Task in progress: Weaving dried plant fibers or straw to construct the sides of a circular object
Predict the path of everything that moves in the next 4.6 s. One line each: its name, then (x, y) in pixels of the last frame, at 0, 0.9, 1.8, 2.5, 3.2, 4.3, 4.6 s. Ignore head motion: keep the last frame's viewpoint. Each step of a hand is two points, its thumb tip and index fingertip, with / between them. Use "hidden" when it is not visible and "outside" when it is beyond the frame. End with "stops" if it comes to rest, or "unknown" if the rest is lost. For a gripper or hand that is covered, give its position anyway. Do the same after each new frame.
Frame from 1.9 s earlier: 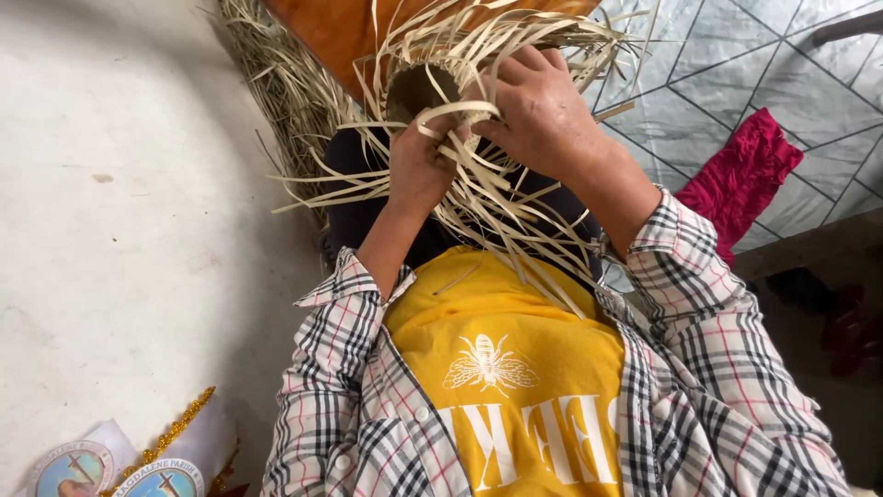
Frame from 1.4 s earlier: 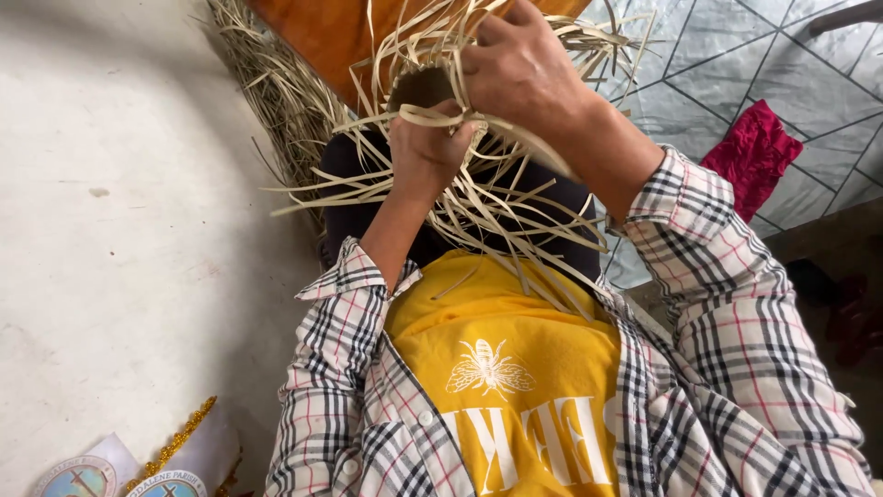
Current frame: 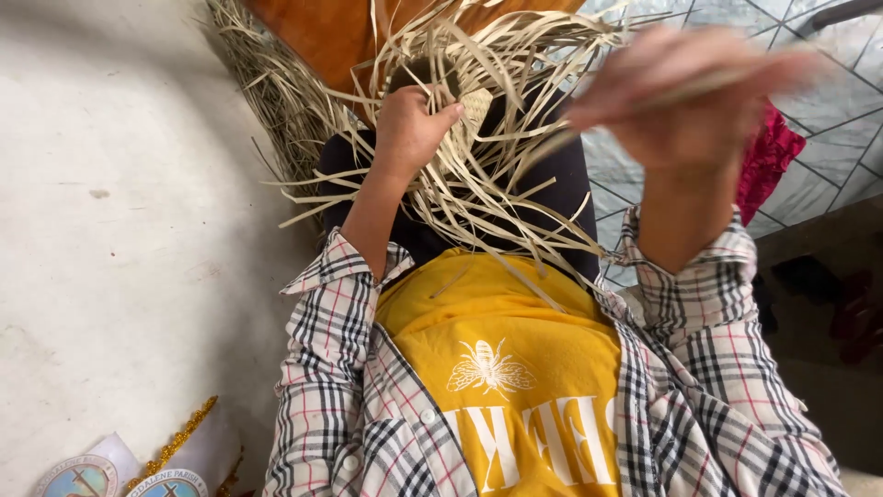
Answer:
round woven straw basket with loose strands: (439, 102) (432, 110) (427, 109) (419, 117) (423, 116) (428, 107) (437, 104)
left hand: (457, 107)/(453, 102) (407, 62)/(416, 73) (446, 124)/(442, 137) (406, 161)/(411, 151) (325, 208)/(331, 203) (459, 116)/(452, 112) (468, 106)/(459, 121)
right hand: (654, 112)/(638, 90) (458, 169)/(484, 177) (556, 171)/(547, 153) (469, 122)/(460, 126) (456, 116)/(454, 124) (476, 99)/(479, 104) (468, 100)/(467, 104)

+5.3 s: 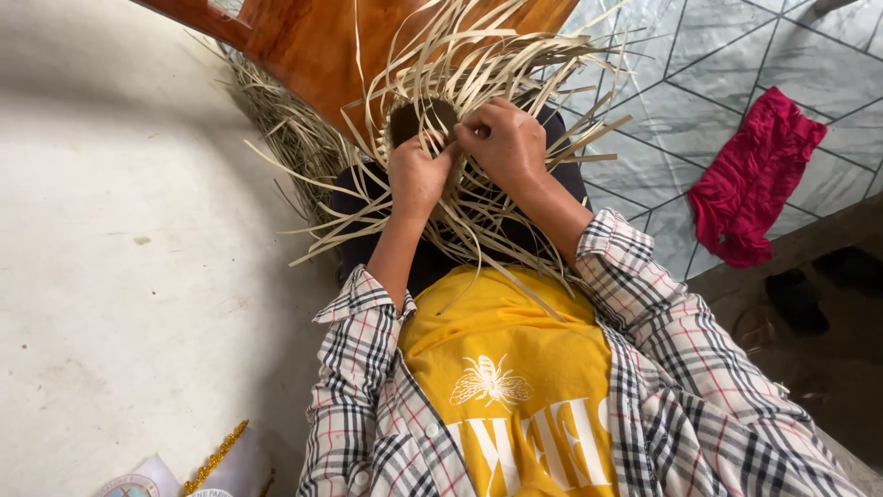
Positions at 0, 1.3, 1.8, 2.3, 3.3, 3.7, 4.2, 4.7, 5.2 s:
round woven straw basket with loose strands: (428, 134) (418, 135) (422, 142) (419, 139) (414, 152) (413, 149) (413, 152) (419, 150) (412, 151)
left hand: (463, 132)/(444, 161) (436, 161)/(437, 156) (378, 168)/(378, 170) (372, 167)/(365, 152) (423, 187)/(421, 190) (416, 190)/(415, 192) (434, 187)/(437, 185) (431, 181)/(438, 186) (422, 178)/(429, 168)
right hand: (459, 124)/(471, 132) (457, 155)/(450, 144) (440, 153)/(455, 150) (451, 146)/(451, 142) (450, 150)/(428, 139) (458, 155)/(429, 136) (430, 162)/(422, 170) (446, 202)/(453, 203) (445, 173)/(444, 166)

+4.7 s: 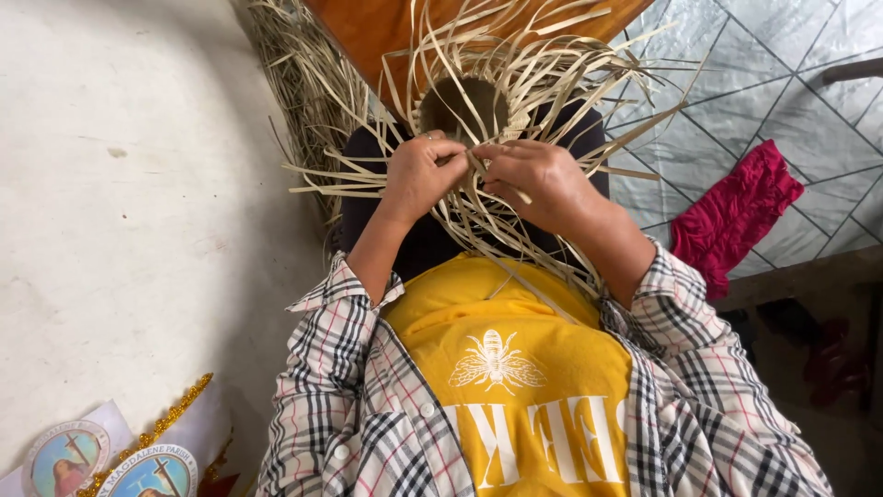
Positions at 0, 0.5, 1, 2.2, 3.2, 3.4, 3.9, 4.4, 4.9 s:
left hand: (464, 154)/(470, 161) (459, 148)/(468, 139) (465, 152)/(460, 155) (474, 135)/(482, 131) (462, 147)/(465, 142) (427, 137)/(439, 144) (475, 132)/(473, 127) (481, 159)/(485, 142) (481, 149)/(485, 140)
right hand: (483, 179)/(489, 182) (491, 148)/(492, 141) (482, 139)/(478, 151) (487, 173)/(488, 171) (465, 170)/(474, 172) (469, 166)/(475, 173) (480, 164)/(486, 167) (487, 118)/(485, 127) (491, 114)/(505, 133)

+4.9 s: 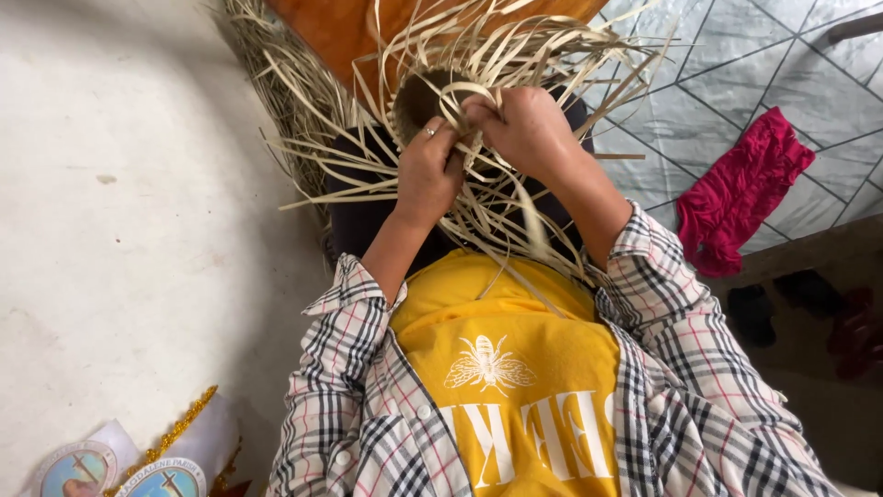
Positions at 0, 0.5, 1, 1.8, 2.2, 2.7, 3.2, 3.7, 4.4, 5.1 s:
left hand: (463, 149)/(466, 140) (468, 148)/(466, 138) (472, 154)/(462, 155) (469, 145)/(474, 133) (462, 131)/(465, 127) (458, 132)/(457, 131) (456, 142)/(451, 148) (479, 155)/(474, 151) (474, 143)/(473, 135) (461, 124)/(457, 129)
right hand: (469, 114)/(486, 131) (464, 129)/(467, 112) (472, 120)/(473, 119) (484, 202)/(498, 204) (484, 159)/(492, 149) (470, 161)/(467, 164) (473, 126)/(461, 108) (460, 116)/(466, 110) (490, 190)/(484, 180) (485, 161)/(486, 153)

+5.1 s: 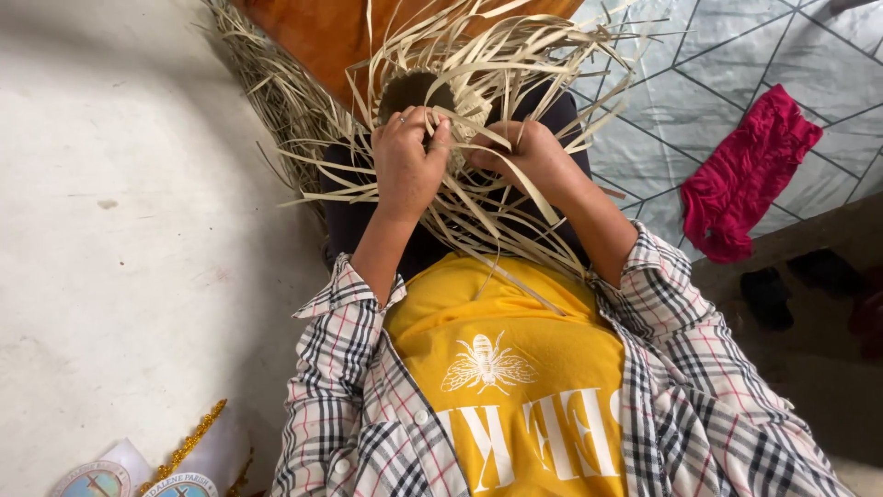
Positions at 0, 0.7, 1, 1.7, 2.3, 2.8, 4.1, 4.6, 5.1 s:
left hand: (449, 123)/(445, 128) (448, 125)/(441, 127) (445, 130)/(452, 116) (468, 142)/(463, 148) (463, 134)/(464, 139) (468, 123)/(464, 131) (418, 127)/(431, 102) (404, 154)/(407, 150) (339, 162)/(338, 141)
right hand: (475, 159)/(476, 151) (483, 128)/(482, 118) (453, 114)/(450, 90) (423, 89)/(435, 83) (479, 107)/(487, 106) (504, 147)/(513, 116) (498, 104)/(484, 56) (462, 111)/(465, 110) (463, 106)/(460, 92)

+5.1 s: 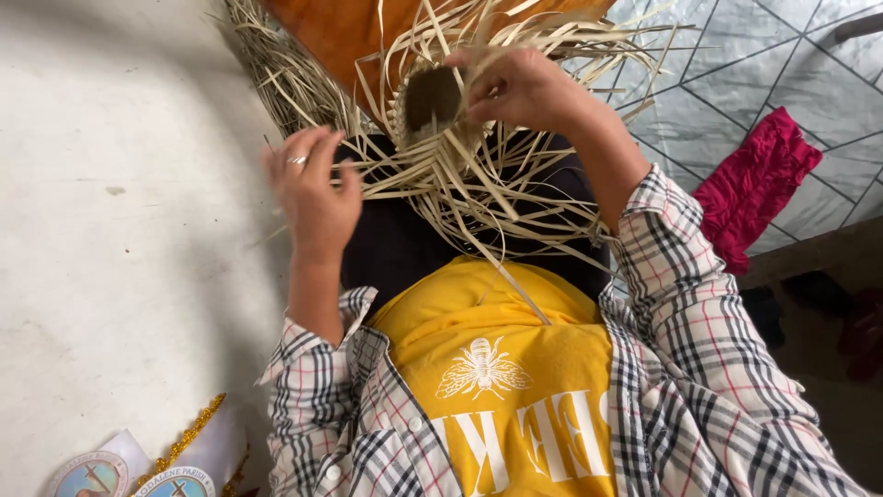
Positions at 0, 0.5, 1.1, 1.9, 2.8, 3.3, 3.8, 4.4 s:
left hand: (349, 162)/(348, 141) (474, 107)/(468, 115) (476, 115)/(468, 118) (482, 113)/(478, 122) (480, 208)/(479, 214) (453, 123)/(461, 126) (418, 137)/(424, 138) (292, 125)/(293, 107)
right hand: (474, 112)/(471, 97) (498, 70)/(497, 60) (504, 92)/(506, 94) (479, 115)/(483, 118) (469, 121)/(467, 118) (464, 138)/(470, 129) (453, 123)/(464, 128) (462, 128)/(473, 125)

